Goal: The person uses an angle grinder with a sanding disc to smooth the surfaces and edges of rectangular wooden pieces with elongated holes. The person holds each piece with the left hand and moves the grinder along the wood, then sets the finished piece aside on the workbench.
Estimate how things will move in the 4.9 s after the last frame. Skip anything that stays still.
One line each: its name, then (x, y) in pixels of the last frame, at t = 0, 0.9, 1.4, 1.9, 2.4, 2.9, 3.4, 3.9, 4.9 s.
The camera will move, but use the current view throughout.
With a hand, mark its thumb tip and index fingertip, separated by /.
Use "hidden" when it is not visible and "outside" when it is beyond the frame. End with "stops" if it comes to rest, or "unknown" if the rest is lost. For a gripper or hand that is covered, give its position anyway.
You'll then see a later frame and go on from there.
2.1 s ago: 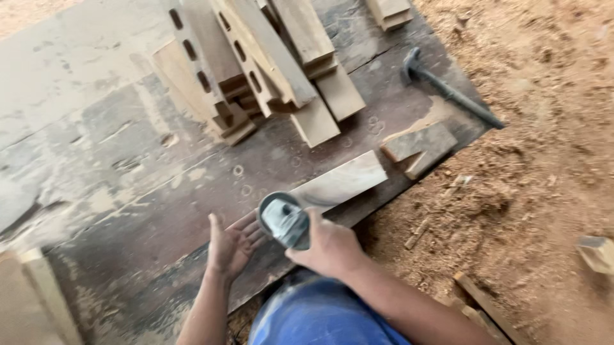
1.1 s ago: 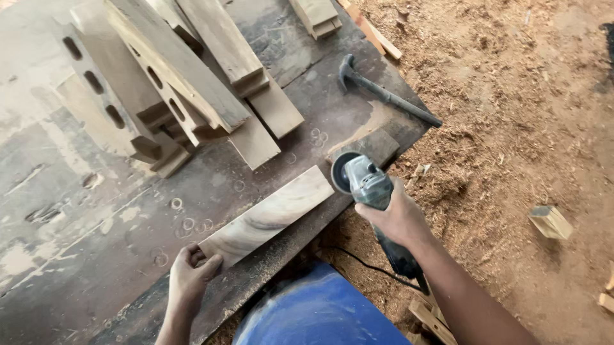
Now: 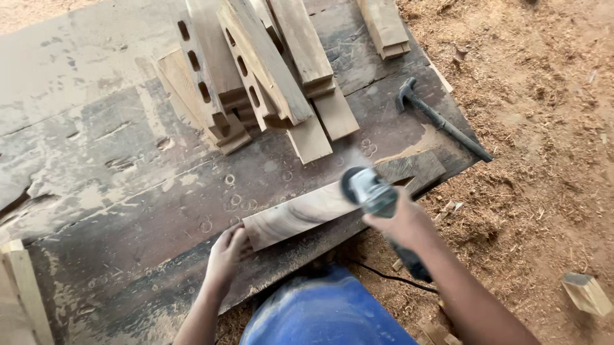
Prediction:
corded angle grinder: (382, 203) (436, 220) (389, 201) (333, 223) (299, 240) (352, 219) (387, 201) (392, 210) (299, 232)
wooden piece with three slots: (307, 212) (316, 209) (318, 207) (323, 198) (323, 198) (319, 201) (323, 202) (323, 202) (319, 198)
left hand: (243, 228)/(244, 223) (273, 246)/(273, 223) (283, 245)/(274, 217) (281, 236)/(267, 207) (284, 239)/(268, 206) (283, 237)/(267, 207) (282, 238)/(270, 206) (282, 239)/(272, 205) (286, 235)/(268, 201)
right hand: (368, 223)/(397, 197) (419, 226)/(435, 199) (375, 214)/(401, 173) (322, 245)/(344, 195) (293, 265)/(306, 210) (340, 241)/(362, 195) (371, 218)/(401, 181) (377, 229)/(408, 194) (290, 256)/(311, 210)

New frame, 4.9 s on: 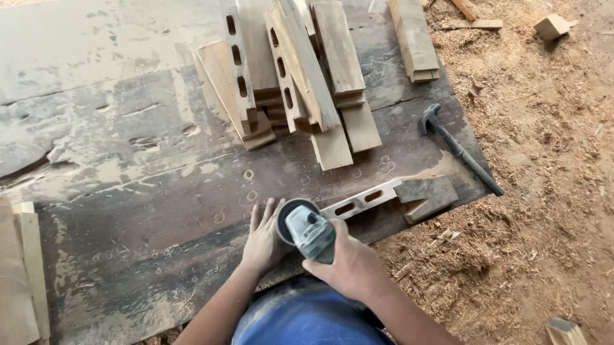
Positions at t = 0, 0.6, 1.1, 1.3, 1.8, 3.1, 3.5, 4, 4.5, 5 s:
corded angle grinder: (319, 242) (379, 234) (346, 242) (349, 246) (412, 225) (367, 232) (343, 242) (456, 205) (357, 239) (341, 248)
left hand: (298, 242)/(287, 205) (298, 243)/(290, 211) (299, 245)/(292, 211) (300, 243)/(292, 210) (296, 243)/(291, 210) (291, 241)/(286, 209) (290, 243)/(287, 211) (295, 244)/(290, 211) (294, 240)/(287, 219) (289, 237)/(287, 218)
right hand: (307, 265)/(333, 222) (364, 254)/(395, 220) (332, 264)/(362, 228) (337, 268)/(364, 228) (390, 233)/(427, 212) (358, 253)/(377, 209) (339, 265)/(351, 216) (439, 218)/(468, 195) (352, 266)/(365, 212) (341, 275)/(350, 219)

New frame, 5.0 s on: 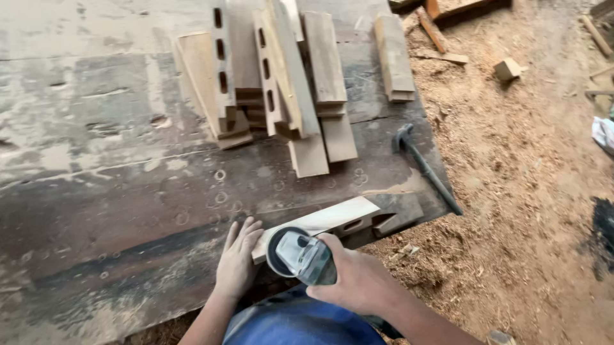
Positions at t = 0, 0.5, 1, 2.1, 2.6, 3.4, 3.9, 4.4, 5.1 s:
corded angle grinder: (314, 265) (455, 213) (465, 250) (388, 236) (386, 231) (385, 231) (396, 228) (387, 231) (402, 243)
wooden piece with three slots: (319, 226) (315, 229) (308, 229) (284, 244) stops
left hand: (259, 249)/(259, 229) (262, 257)/(263, 233) (298, 256)/(287, 217) (331, 245)/(318, 224) (331, 244)/(320, 223) (333, 245)/(320, 223) (333, 243)/(320, 223) (335, 243)/(321, 223) (320, 243)/(320, 206)
right hand: (313, 292)/(324, 235) (437, 222)/(459, 197) (467, 259)/(453, 236) (375, 250)/(398, 211) (374, 248)/(397, 209) (373, 247)/(395, 208) (384, 243)/(407, 208) (376, 248)/(396, 209) (391, 262)/(411, 219)

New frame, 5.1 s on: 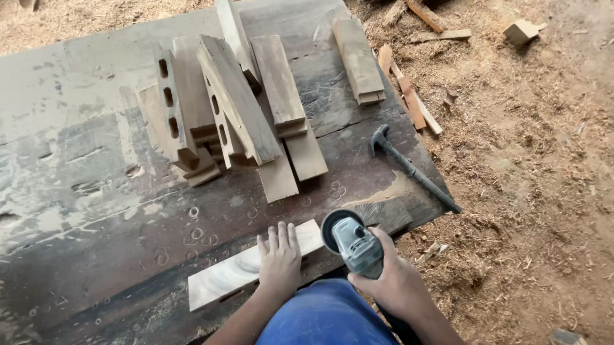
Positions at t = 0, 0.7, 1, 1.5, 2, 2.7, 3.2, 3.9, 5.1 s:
corded angle grinder: (364, 257) (355, 262) (353, 262) (356, 264) (368, 259) (358, 258) (366, 256) (385, 261) (348, 266)
wooden piece with three slots: (253, 265) (253, 268) (253, 268) (253, 268) (255, 268) (255, 267) (254, 267) (246, 253) (250, 254)
left hand: (292, 263)/(287, 225) (290, 258)/(286, 224) (289, 258)/(287, 224) (289, 259)/(288, 224) (287, 259)/(288, 224) (289, 258)/(288, 224) (289, 257)/(288, 223) (292, 252)/(283, 233) (291, 263)/(274, 214)
right hand: (350, 280)/(375, 228) (343, 286)/(363, 232) (342, 284)/(363, 233) (344, 286)/(367, 234) (356, 282)/(380, 232) (347, 283)/(368, 231) (352, 278)/(377, 229) (368, 273)/(391, 234) (352, 252)/(334, 257)

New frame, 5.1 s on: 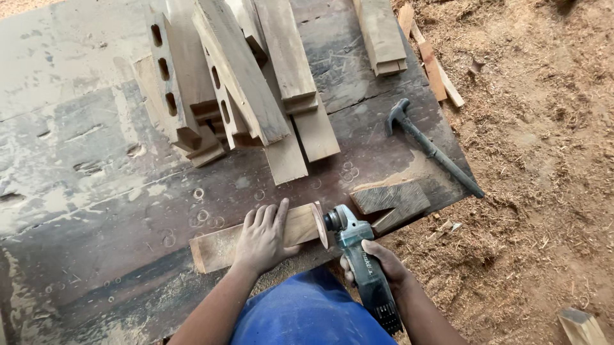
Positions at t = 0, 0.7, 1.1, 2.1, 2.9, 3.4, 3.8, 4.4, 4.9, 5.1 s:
corded angle grinder: (361, 255) (366, 255) (360, 251) (397, 274) (366, 275) (365, 275) (369, 276) (366, 272) (370, 274) (378, 272)
wooden piece with three slots: (257, 240) (260, 239) (259, 240) (261, 256) (258, 267) stops
left hand: (300, 249)/(283, 197) (299, 250)/(283, 199) (300, 250)/(283, 198) (307, 248)/(295, 214) (286, 264)/(300, 224) stops
right hand: (366, 241)/(346, 245) (371, 242)/(349, 242) (364, 238)/(344, 240) (381, 290)/(403, 250) (348, 297)/(385, 247) (348, 298)/(384, 245) (352, 300)/(386, 246) (348, 296)/(384, 243) (354, 300)/(388, 248) (358, 293)/(395, 244)

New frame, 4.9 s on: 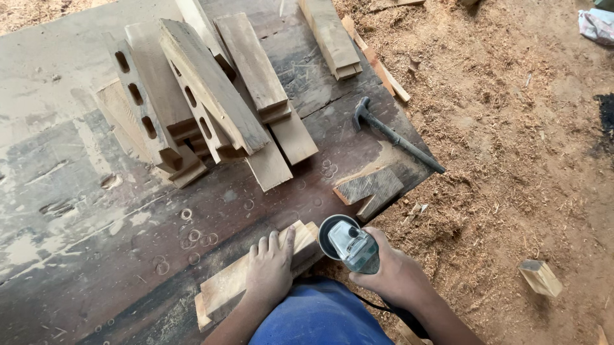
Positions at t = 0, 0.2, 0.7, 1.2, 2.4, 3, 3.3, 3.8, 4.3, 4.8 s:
corded angle grinder: (362, 254) (369, 250) (356, 251) (366, 246) (345, 240) (341, 239) (340, 239) (341, 239) (354, 233) (342, 234)
wooden piece with three slots: (256, 273) (257, 272) (257, 271) (258, 270) (238, 252) stops
left hand: (279, 262)/(290, 225) (281, 262)/(289, 226) (282, 264)/(289, 225) (281, 263)/(289, 224) (293, 247)/(275, 230) (293, 248)/(278, 230) stops
right hand: (353, 280)/(372, 228) (355, 273)/(377, 224) (348, 275)/(368, 223) (355, 270)/(377, 221) (331, 260)/(359, 211) (328, 260)/(353, 211) (327, 260)/(354, 210) (330, 260)/(354, 211) (341, 255)/(366, 208) (330, 256)/(353, 207)

